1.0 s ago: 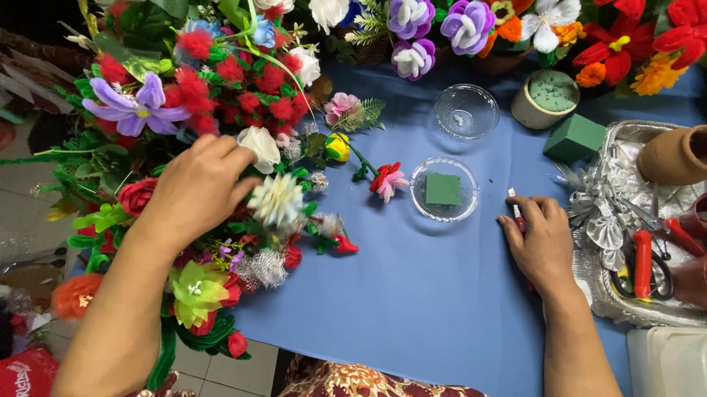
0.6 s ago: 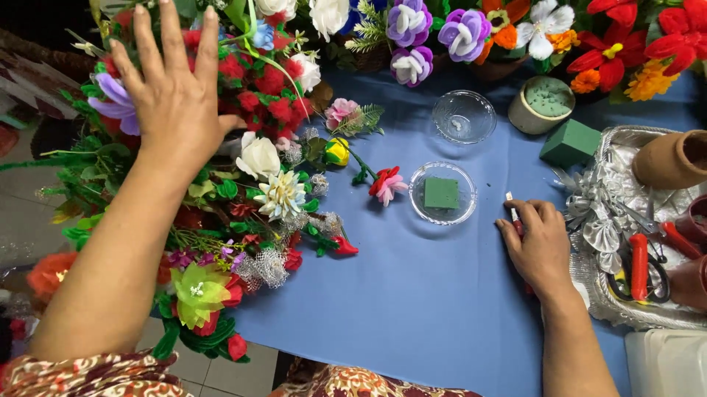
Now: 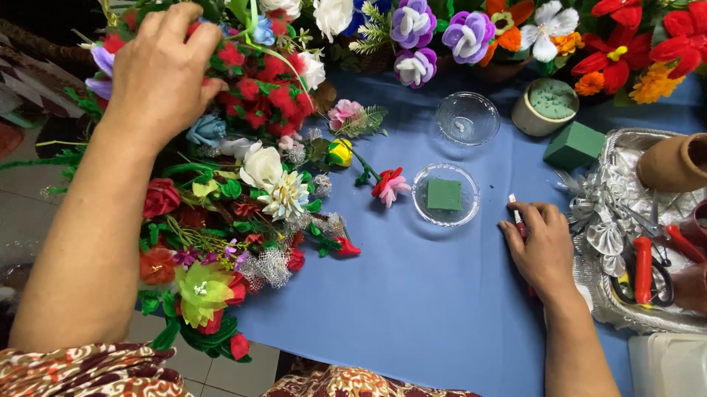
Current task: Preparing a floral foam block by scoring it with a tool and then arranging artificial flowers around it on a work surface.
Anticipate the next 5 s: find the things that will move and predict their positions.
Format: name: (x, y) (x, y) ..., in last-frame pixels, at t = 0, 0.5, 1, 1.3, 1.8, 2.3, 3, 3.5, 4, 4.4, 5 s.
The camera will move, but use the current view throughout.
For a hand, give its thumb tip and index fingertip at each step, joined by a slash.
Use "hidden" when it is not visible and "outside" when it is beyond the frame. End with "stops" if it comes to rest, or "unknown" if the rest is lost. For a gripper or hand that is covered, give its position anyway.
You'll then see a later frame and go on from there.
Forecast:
bunch of red, blue and purple artificial flowers: (221, 73) (207, 73) (197, 109) (183, 137) (203, 189) (203, 196) (192, 147) (204, 177) (203, 149) (200, 151) (147, 117)
left hand: (219, 85)/(207, 35) (171, 70)/(169, 38) (161, 134)/(149, 114) (162, 180)/(149, 157) (199, 210)/(204, 214) (209, 223)/(209, 228) (180, 159)/(169, 119) (210, 188)/(150, 91) (174, 137)/(185, 107) (158, 129)/(146, 94) (70, 23)/(84, 38)

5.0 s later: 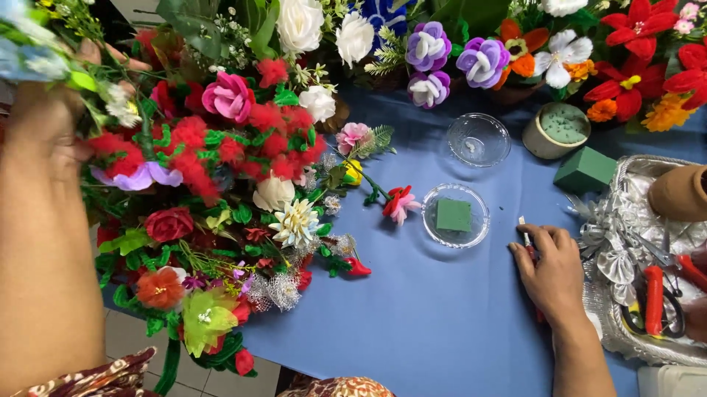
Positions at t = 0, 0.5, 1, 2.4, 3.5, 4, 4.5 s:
bunch of red, blue and purple artificial flowers: (166, 132) (168, 132) (214, 143) (225, 139) stops
white baby's breath sprig: (232, 46) (232, 46) (232, 46) (176, 15) (166, 29) (215, 71) (215, 71)
large green artificial leaves: (260, 33) (260, 33) (260, 33) (260, 33) (278, 21) (282, 20) (241, 8)
left hand: (98, 42)/(110, 57) (105, 40)/(127, 14) (177, 130)/(184, 98) (147, 7)/(144, 1) (130, 5)/outside (227, 40)/outside (194, 36)/(198, 37)

